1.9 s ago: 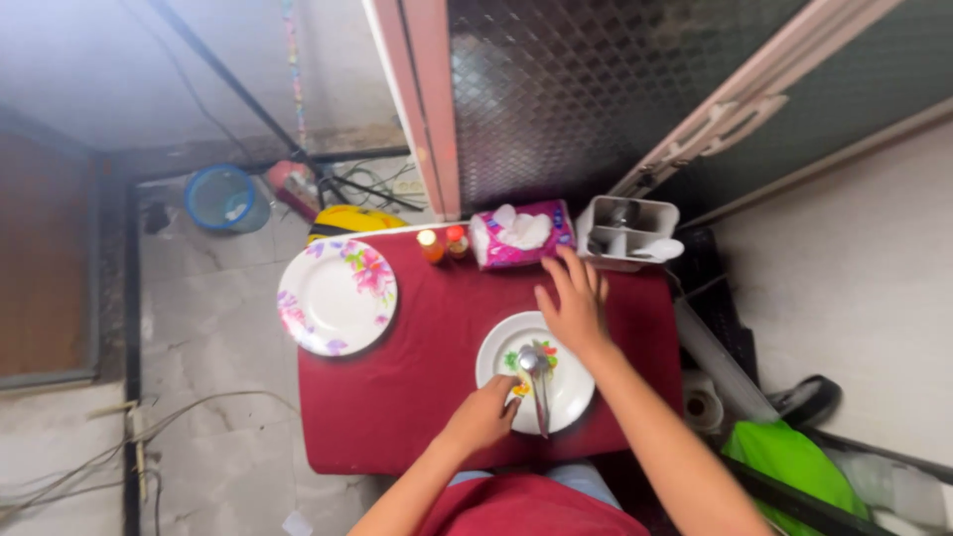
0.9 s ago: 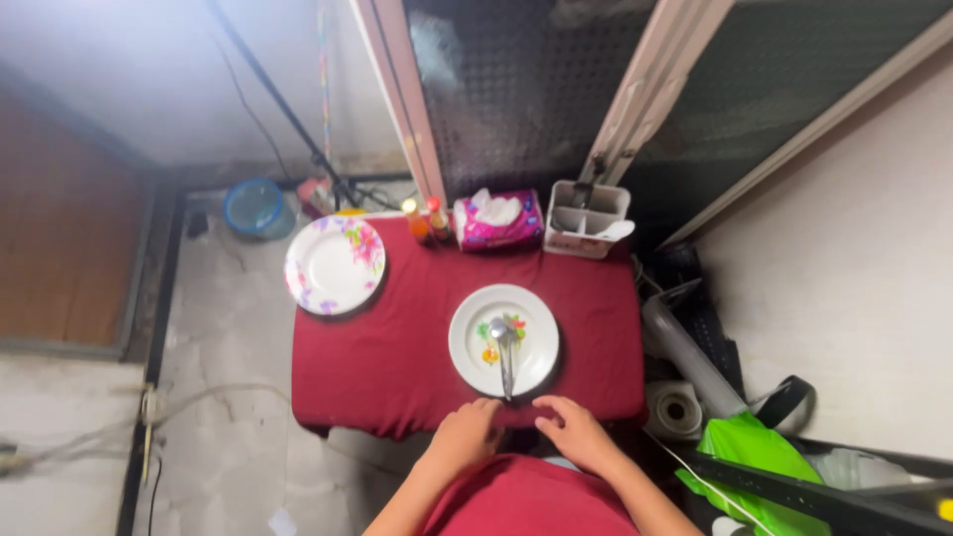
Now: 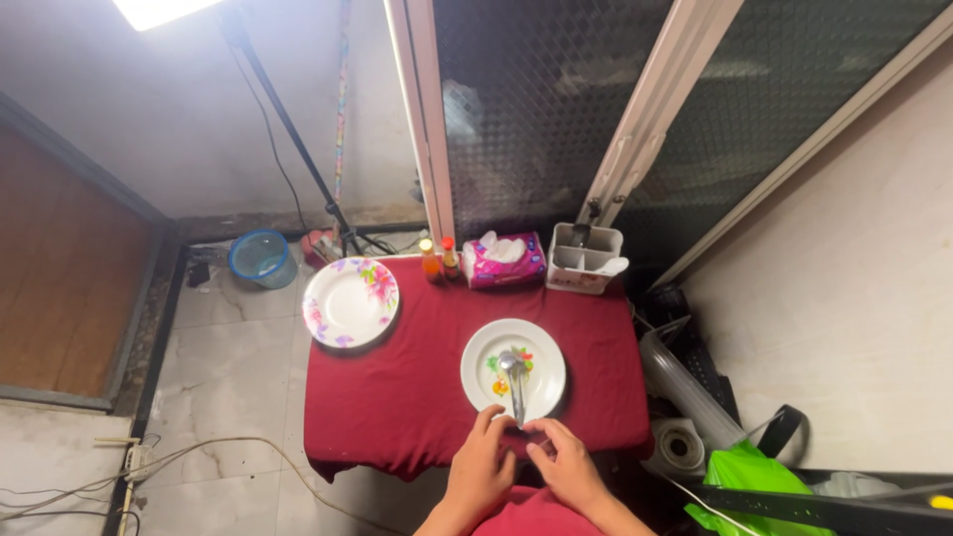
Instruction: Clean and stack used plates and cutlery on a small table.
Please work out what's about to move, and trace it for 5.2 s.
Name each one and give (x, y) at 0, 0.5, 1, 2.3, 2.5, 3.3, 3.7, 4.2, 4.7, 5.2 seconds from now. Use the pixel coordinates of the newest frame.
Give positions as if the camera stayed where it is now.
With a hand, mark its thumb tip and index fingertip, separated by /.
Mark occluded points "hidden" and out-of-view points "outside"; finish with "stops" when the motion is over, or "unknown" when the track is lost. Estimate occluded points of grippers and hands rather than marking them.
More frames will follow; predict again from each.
white plate with fruit print: (512, 371) (512, 371) (512, 371) (512, 371) (512, 371) (512, 371) (528, 365) (555, 314) (541, 333) (534, 330)
metal spoon and fork: (515, 383) (515, 383) (515, 383) (515, 383) (515, 383) (519, 381) (472, 362) stops
left hand: (510, 453)/(511, 422) (473, 439)/(476, 408) (471, 441)/(474, 407) (462, 433)/(464, 398) (487, 434)/(485, 380) (523, 401)/(524, 393) (465, 392)/(458, 377) (463, 392)/(459, 374) (472, 402)/(475, 390) (467, 394)/(472, 379)
right hand: (533, 447)/(528, 427) (551, 430)/(551, 406) (551, 435)/(551, 413) (530, 431)/(548, 400) (541, 427)/(553, 401) (562, 406)/(576, 381) (566, 381)/(561, 381) (571, 378)/(566, 359) (541, 422)/(541, 390) (554, 424)/(572, 399)

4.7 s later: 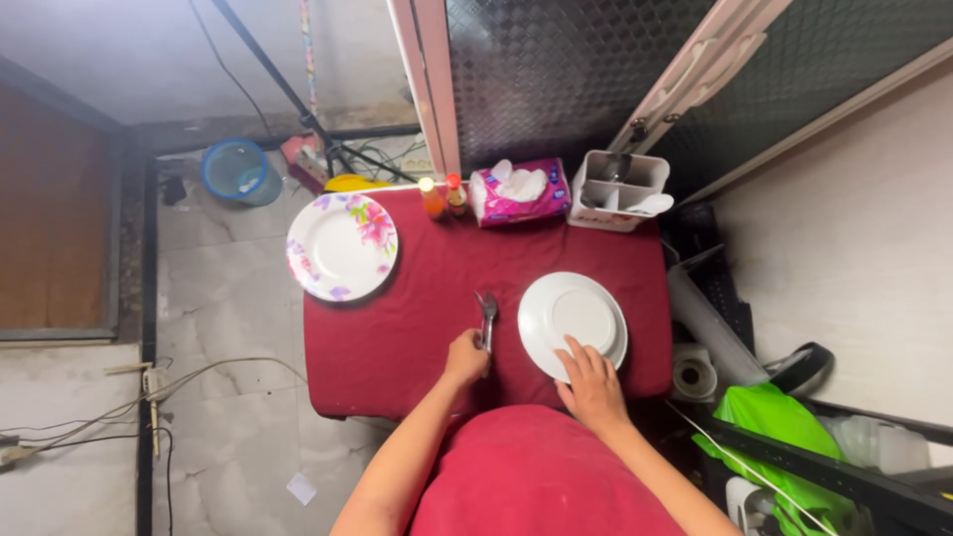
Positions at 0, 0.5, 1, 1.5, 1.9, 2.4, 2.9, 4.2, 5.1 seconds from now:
white plate with fruit print: (572, 325) (566, 321) (569, 320) (548, 316) stops
pink floral plate: (341, 247) (341, 247) (341, 247) (334, 243) (353, 258) (501, 315) (594, 314) (591, 324) (591, 324)
plain white plate: hidden hidden hidden hidden (322, 239) (322, 239) (322, 239) (348, 261) (394, 341)
left hand: (482, 352)/(484, 337) (477, 346)/(481, 328) (479, 348)/(479, 329) (372, 291)/(359, 266) (382, 300)/(376, 288) (454, 313)/(464, 311) (507, 343)/(507, 321) (363, 302)/(366, 277) (358, 355)/(342, 340)
right hand: (560, 383)/(560, 351) (572, 379)/(590, 350) (558, 383)/(575, 353) (585, 367)/(606, 345) (550, 391)/(547, 380) (553, 343)/(551, 327) (638, 340)/(638, 322) (622, 372)/(631, 366) (608, 379)/(621, 363)

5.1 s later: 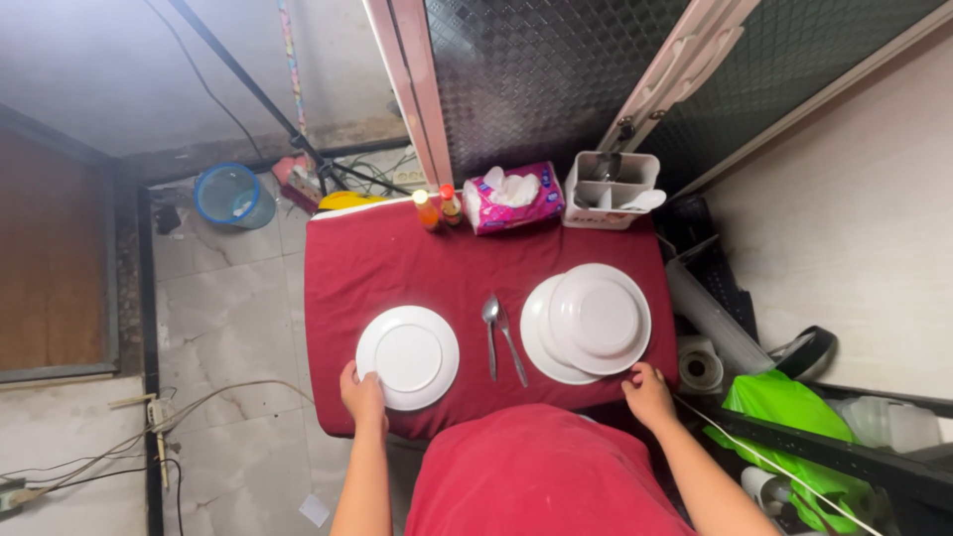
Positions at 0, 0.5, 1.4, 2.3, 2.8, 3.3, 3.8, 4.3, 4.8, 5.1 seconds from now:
white cutlery holder: (610, 189) (610, 189) (624, 182) (558, 287) (544, 291) (589, 299) (625, 270) (641, 218) (629, 203) (632, 208)
bunch of assorted cutlery: (618, 188) (618, 188) (630, 184) (512, 315) (496, 327) (512, 332) (512, 332) (508, 319) stops
orange sauce bottle with yellow cap: (426, 210) (426, 210) (426, 210) (426, 210) (426, 210) (426, 210) (426, 210) (426, 210) (426, 210) (437, 229)
left hand: (372, 374)/(355, 360) (399, 384)/(379, 371) (534, 381)/(534, 365) (510, 348)/(473, 309) (497, 368)/(469, 335) (495, 360)/(491, 376) (542, 389)/(543, 384) (534, 371)/(535, 366) (496, 340)/(492, 329) (468, 225)/(453, 190)
right hand: (624, 381)/(636, 365) (657, 316)/(659, 309) (622, 218)/(652, 172) (556, 319)/(563, 275) (569, 326)/(538, 308) (580, 329)/(615, 294) (617, 310)/(684, 267) (628, 256)/(697, 216) (622, 236)/(680, 195) (644, 289)/(685, 249)

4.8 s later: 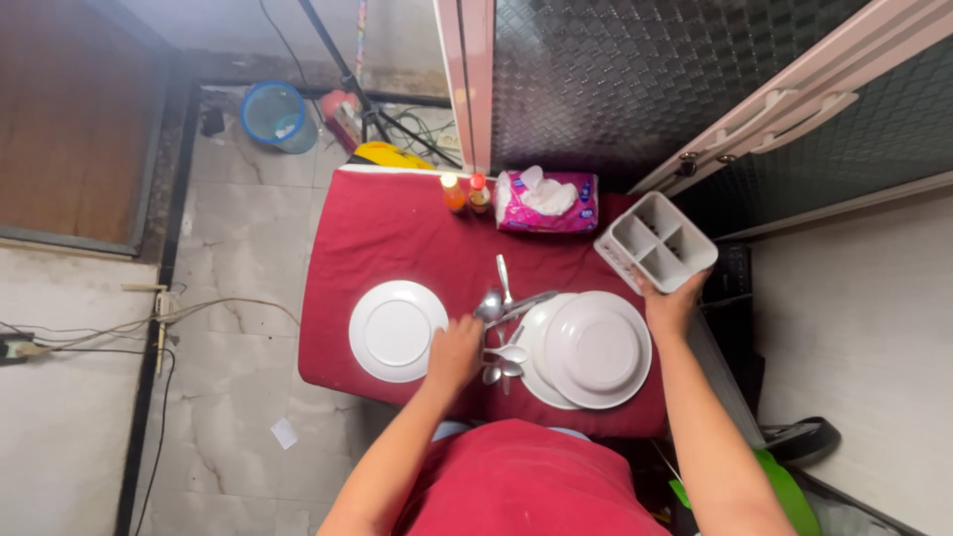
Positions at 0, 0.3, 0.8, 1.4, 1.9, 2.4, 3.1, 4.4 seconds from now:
white cutlery holder: (657, 244) (658, 251) (658, 251) (658, 251) (658, 251) (658, 251) (663, 249) (443, 183)
orange sauce bottle with yellow cap: (453, 194) (458, 218) (467, 259) (478, 305) (495, 333) (485, 360) stops
dark sauce bottle with red cap: (478, 194) (478, 194) (481, 202) (475, 267) (488, 296) (474, 280) stops
left hand: (477, 342)/(477, 329) (481, 221)/(476, 181) (462, 209)/(477, 184) (441, 256)/(437, 240) (454, 311)/(445, 298) (458, 329)/(451, 303) (448, 364)/(453, 342) (364, 363)/(375, 349)
right hand: (638, 276)/(712, 253) (643, 336)/(699, 309) (649, 420)/(672, 400) (607, 407)/(626, 382) (597, 405)/(615, 381) (607, 360)/(623, 336) (625, 294)/(646, 274) (447, 261)/(449, 233)

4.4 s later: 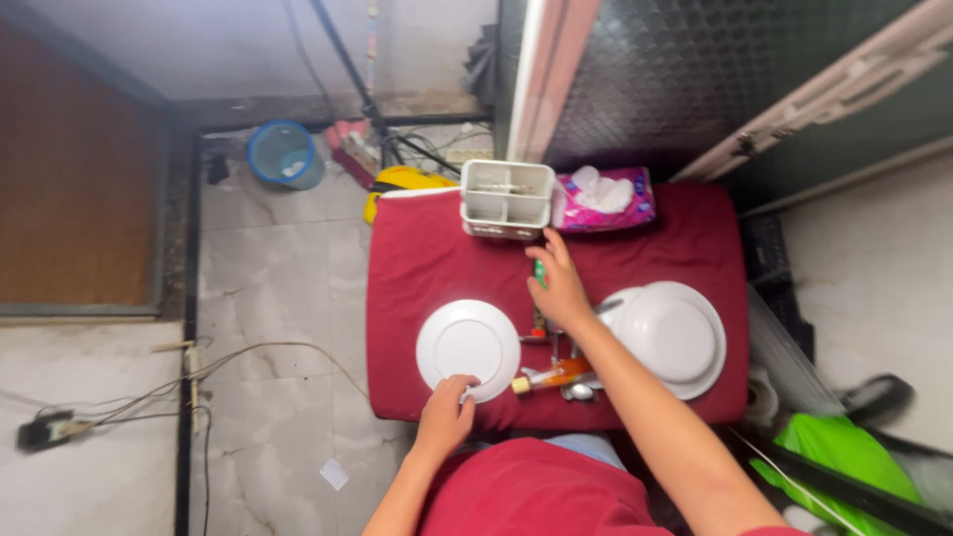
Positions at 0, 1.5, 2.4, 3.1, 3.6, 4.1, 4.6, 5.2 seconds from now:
pink floral plate: (670, 338) (654, 343) (667, 337) (668, 313) (427, 285) (394, 259) (399, 259) (405, 254)
left hand: (468, 398)/(475, 382) (570, 396)/(571, 379) (500, 388)/(485, 375) (471, 369)/(419, 380) (451, 381)/(416, 377) (443, 379)/(414, 359) (449, 380)/(399, 354) (435, 367)/(413, 371)
right hand: (530, 281)/(529, 253) (700, 381)/(707, 376) (717, 372)/(710, 367) (734, 340)/(732, 324) (455, 315)/(438, 300) (425, 301)/(406, 291) (439, 310)/(431, 293) (481, 365)/(492, 326)

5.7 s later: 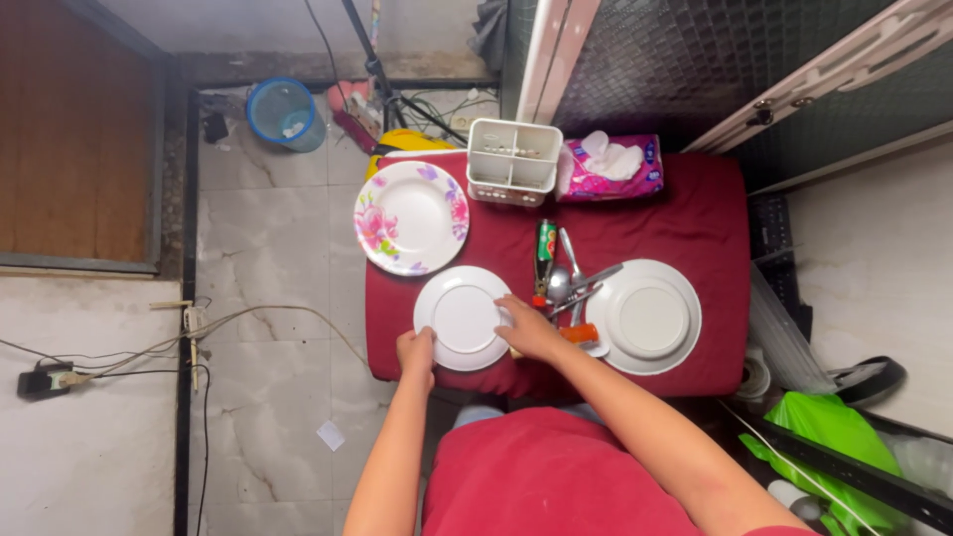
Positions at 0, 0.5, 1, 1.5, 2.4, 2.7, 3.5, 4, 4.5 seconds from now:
white plate with fruit print: (643, 316) (649, 320) (655, 324) (664, 323) (682, 331) (698, 329) (712, 305) (682, 307) (678, 291)
plain white plate: (463, 317) (469, 324) (483, 326) (458, 254) (416, 225) (421, 219) (421, 219) (421, 219) (411, 218)
left hand: (430, 329)/(434, 337) (446, 336)/(439, 333) (473, 339)/(451, 329) (457, 283)/(436, 268) (435, 280)/(436, 252) (476, 297)/(467, 270) (489, 337)/(484, 321) (442, 310)/(436, 301) (410, 246)/(404, 252)
right hand: (497, 330)/(497, 300) (669, 334)/(705, 333) (656, 329)/(702, 293) (665, 330)/(717, 299) (697, 347)/(751, 343) (715, 342)/(759, 331) (697, 362)/(690, 351) (691, 345)/(732, 324) (704, 338)/(714, 324)

